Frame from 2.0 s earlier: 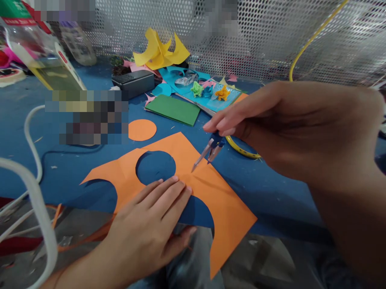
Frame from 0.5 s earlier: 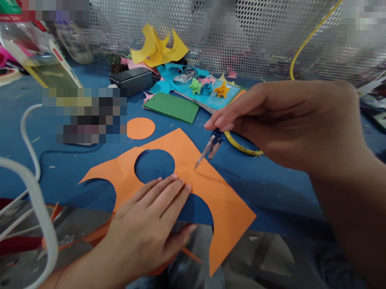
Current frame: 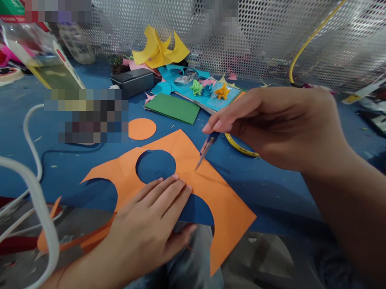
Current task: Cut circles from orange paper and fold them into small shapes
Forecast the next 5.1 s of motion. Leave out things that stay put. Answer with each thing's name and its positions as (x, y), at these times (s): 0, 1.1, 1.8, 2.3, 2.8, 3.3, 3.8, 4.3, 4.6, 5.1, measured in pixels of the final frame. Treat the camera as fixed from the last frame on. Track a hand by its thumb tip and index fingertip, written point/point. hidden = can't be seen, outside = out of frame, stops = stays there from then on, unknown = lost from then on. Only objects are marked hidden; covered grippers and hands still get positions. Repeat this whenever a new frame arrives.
orange paper sheet with circular holes: (180, 169) (130, 191) (127, 189) stops
blue and silver drawing compass: (208, 146) hidden (170, 157) (198, 152) (208, 161) (194, 154) (177, 147) (164, 172) (167, 178) (173, 163)
left hand: (191, 220)/(191, 187) (187, 231)/(183, 202) (179, 225)/(175, 214) (180, 223)/(175, 213) (179, 222)/(177, 210) stops

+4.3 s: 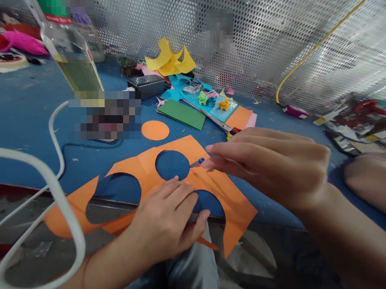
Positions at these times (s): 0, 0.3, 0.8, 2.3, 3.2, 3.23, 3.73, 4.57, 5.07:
orange paper sheet with circular holes: (152, 181) (152, 182) (152, 180) (178, 185) (186, 206) (187, 209) (201, 175) (193, 154) (185, 168)
blue and silver drawing compass: (204, 163) (207, 168) (208, 157) (257, 124) (264, 131) (265, 132) hidden hidden hidden
left hand: (202, 209)/(201, 201) (203, 210)/(200, 201) (202, 209)/(200, 200) (195, 194)/(199, 184) (217, 188)/(202, 165) (221, 187)/(206, 166) (242, 123)/(248, 116) (211, 111)/(205, 109) (215, 121)/(200, 130)
right hand: (214, 161)/(211, 156) (220, 162)/(218, 161) (207, 134)/(207, 135) (269, 108)/(267, 111) (269, 128)/(268, 126) (270, 127)/(269, 124) (261, 125)/(248, 125) (246, 118)/(240, 121) (236, 130)/(231, 130)

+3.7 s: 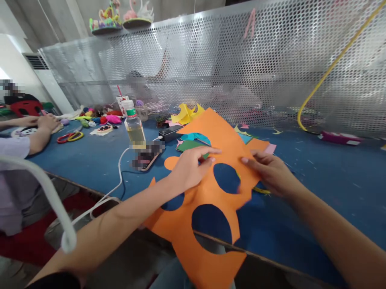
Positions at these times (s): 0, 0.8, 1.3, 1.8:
orange paper sheet with circular holes: (199, 193) (198, 180) (193, 190) (193, 186)
left hand: (217, 159)/(223, 154) (208, 150)/(205, 148) (209, 157)/(202, 162) (205, 153)/(197, 165)
right hand: (240, 159)/(236, 159) (236, 154)/(235, 155) (230, 162)/(232, 162) (228, 161)/(234, 162)

